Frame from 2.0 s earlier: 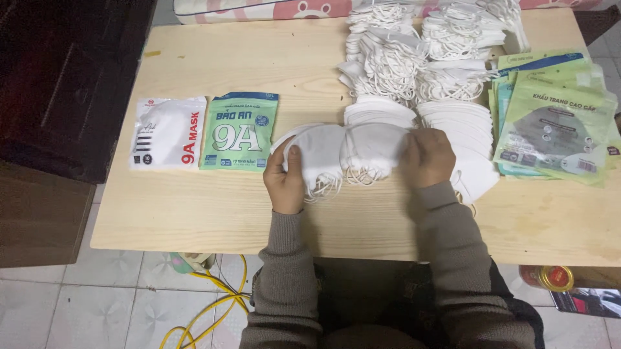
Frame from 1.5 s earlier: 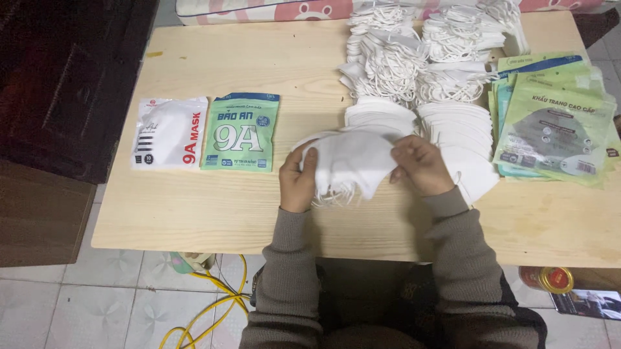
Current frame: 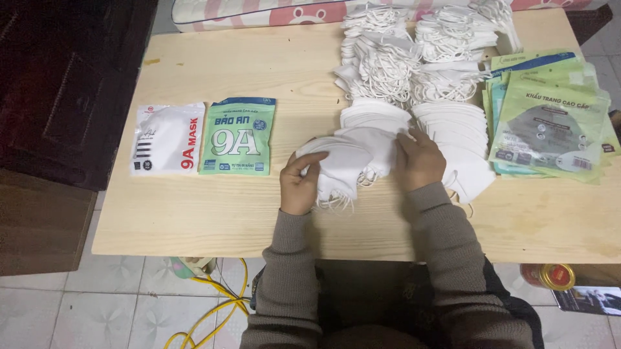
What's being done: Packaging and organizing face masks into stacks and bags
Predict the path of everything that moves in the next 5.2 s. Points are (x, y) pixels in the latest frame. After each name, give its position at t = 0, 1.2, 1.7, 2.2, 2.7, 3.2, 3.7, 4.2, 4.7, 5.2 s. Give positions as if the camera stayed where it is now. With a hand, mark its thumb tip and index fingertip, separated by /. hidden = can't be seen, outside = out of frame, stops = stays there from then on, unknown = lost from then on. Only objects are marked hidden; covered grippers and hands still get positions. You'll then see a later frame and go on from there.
stack of white face masks: (332, 169) (342, 185) (354, 175) (360, 186) (354, 180) (364, 180) (342, 201) (330, 180) (343, 179) (348, 180)
left hand: (319, 160)/(327, 150) (323, 157)/(318, 143) (343, 152)/(337, 158) (346, 165)/(349, 154) (329, 167)/(333, 167) (345, 168)/(349, 165) (325, 167)/(340, 171) (324, 169)/(317, 150) (339, 164)/(332, 134) (324, 147)/(345, 148)
right hand: (398, 143)/(400, 138) (371, 179)/(362, 156) (355, 180)/(365, 152) (356, 194)/(383, 156) (350, 204)/(376, 160) (359, 196)/(382, 160) (373, 208)/(358, 187) (355, 194)/(349, 164) (350, 179)/(352, 168) (345, 182)/(354, 180)

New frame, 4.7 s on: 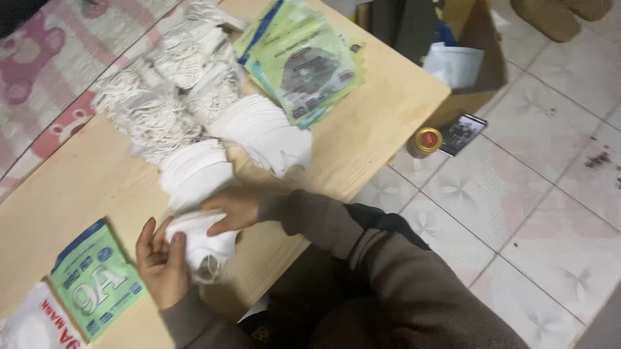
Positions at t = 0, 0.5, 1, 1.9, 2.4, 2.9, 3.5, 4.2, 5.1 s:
stack of white face masks: (201, 242) (211, 235) (217, 240) (203, 251) stops
left hand: (180, 238)/(150, 222) (169, 226)/(198, 204) (173, 226)/(199, 205) (166, 232)/(196, 208) (152, 231)/(188, 206) (145, 233)/(184, 210) (150, 231)/(180, 211) (153, 230)/(180, 208) (150, 229)/(176, 208)
right hand: (209, 236)/(206, 222) (199, 247)/(206, 238) (229, 235)/(215, 227) (201, 250)/(185, 247) (201, 245)/(188, 246) (203, 241)/(180, 229) (204, 244)/(189, 220) (207, 237)/(194, 221) (205, 247)/(190, 230)

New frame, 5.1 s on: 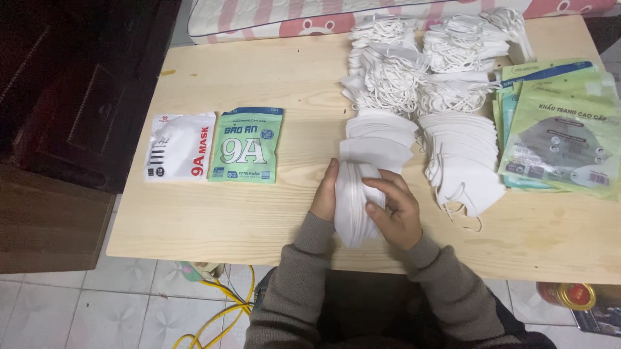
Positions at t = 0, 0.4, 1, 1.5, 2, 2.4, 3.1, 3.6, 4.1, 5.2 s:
stack of white face masks: (356, 203) (358, 202) (358, 201) (359, 201) (358, 201) (360, 201) (423, 134) (369, 165) (374, 172) (303, 147)
left hand: (342, 153)/(355, 151) (344, 153)/(358, 150) (341, 153)/(358, 149) (339, 154)/(355, 152) (339, 156)/(357, 159) (338, 159)/(353, 165) (334, 157)/(317, 149) (364, 179)/(360, 162) (373, 188)/(354, 149) (314, 166)/(313, 146)
right hand: (368, 202)/(368, 179) (375, 201)/(368, 180) (371, 202)/(367, 180) (377, 195)/(371, 176) (375, 197)/(372, 178) (375, 194)/(373, 178) (437, 154)/(451, 139) (389, 182)/(396, 160) (377, 183)/(386, 149) (505, 167)/(511, 160)

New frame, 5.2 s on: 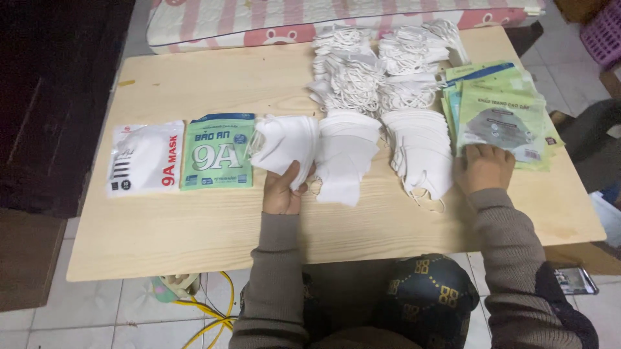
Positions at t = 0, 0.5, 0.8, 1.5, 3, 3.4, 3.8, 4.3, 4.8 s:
stack of white face masks: (285, 145) (266, 145) (248, 173) (345, 225) (381, 210) (373, 217) (363, 220) (358, 219) (353, 216)
light green mask bag with clear window: (501, 121) (495, 128) (378, 234) (331, 215) (336, 213) (340, 209) (344, 215) (339, 211) (348, 213)
left hand: (297, 163)/(294, 145) (282, 163)/(270, 148) (269, 186)/(253, 176) (343, 247)/(318, 199) (349, 218)/(337, 196) (348, 218)/(342, 194) (348, 214)/(347, 191) (352, 220)/(355, 196) (355, 218)/(357, 198)
right hand: (462, 155)/(467, 149) (469, 144)/(469, 150) (355, 177)/(347, 154) (365, 238)/(336, 216) (402, 218)/(398, 201) (372, 219)/(369, 208) (360, 220)/(359, 205) (352, 219)/(349, 213) (353, 225)/(347, 213)

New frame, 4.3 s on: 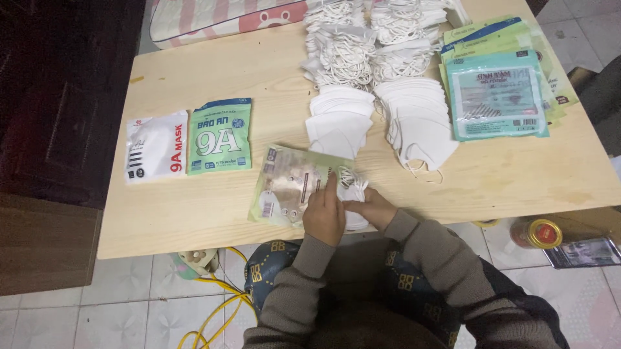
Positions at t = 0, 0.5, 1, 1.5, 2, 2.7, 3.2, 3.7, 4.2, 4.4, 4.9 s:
stack of white face masks: (349, 198) (341, 195) (313, 195) (309, 199) (318, 191) stops
light green mask bag with clear window: (302, 186) (305, 186) (312, 189) (324, 196) (328, 188) stops
left hand: (335, 197)/(334, 174) (334, 195)/(334, 175) (338, 199)/(339, 178) (350, 204)/(347, 182) (344, 204)/(341, 192) (364, 232)/(355, 197) (356, 227)/(360, 203) (357, 220)/(357, 211) (351, 222)/(355, 197) (351, 221)/(355, 198) (353, 227)/(358, 219)
right hand: (343, 198)/(340, 193) (341, 203)/(336, 192) (340, 213)/(329, 208) (339, 204)/(330, 196) (353, 197)/(340, 177) (352, 182)/(344, 174) (353, 183)/(345, 174) (357, 206)/(349, 195) (367, 228)/(354, 216) (368, 238)/(353, 223) (396, 220)/(389, 207)

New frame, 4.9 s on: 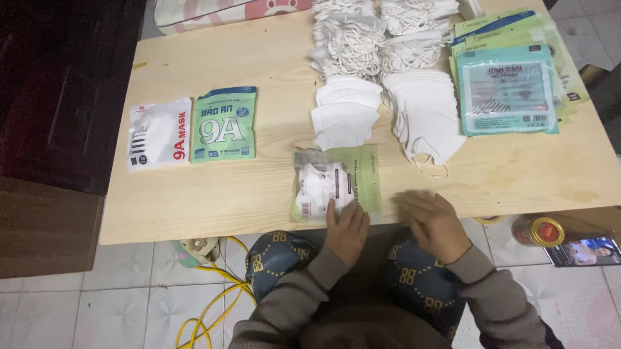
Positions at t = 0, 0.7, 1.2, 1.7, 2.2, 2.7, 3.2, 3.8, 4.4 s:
stack of white face masks: (323, 189) (322, 188) (322, 186) (333, 203) (336, 206) (336, 193) (320, 186) (308, 174) (297, 171)
light green mask bag with clear window: (336, 184) (335, 184) (332, 180) (326, 182) (335, 190) (336, 177) (313, 171) (304, 162) (289, 158)
left hand: (360, 223)/(366, 215) (368, 222)/(369, 203) (354, 213)/(350, 191) (292, 185)/(299, 174) (292, 168)/(303, 170) (321, 205)/(317, 191) (303, 194)/(297, 183) (290, 184)/(286, 176) (278, 186)/(275, 176)
right hand: (406, 218)/(399, 203) (373, 194)/(386, 172) (360, 191)/(370, 169) (356, 201)/(354, 173) (360, 194)/(357, 183) (359, 179)/(357, 170) (364, 174)/(362, 164) (351, 196)/(350, 193) (319, 202)/(318, 210)

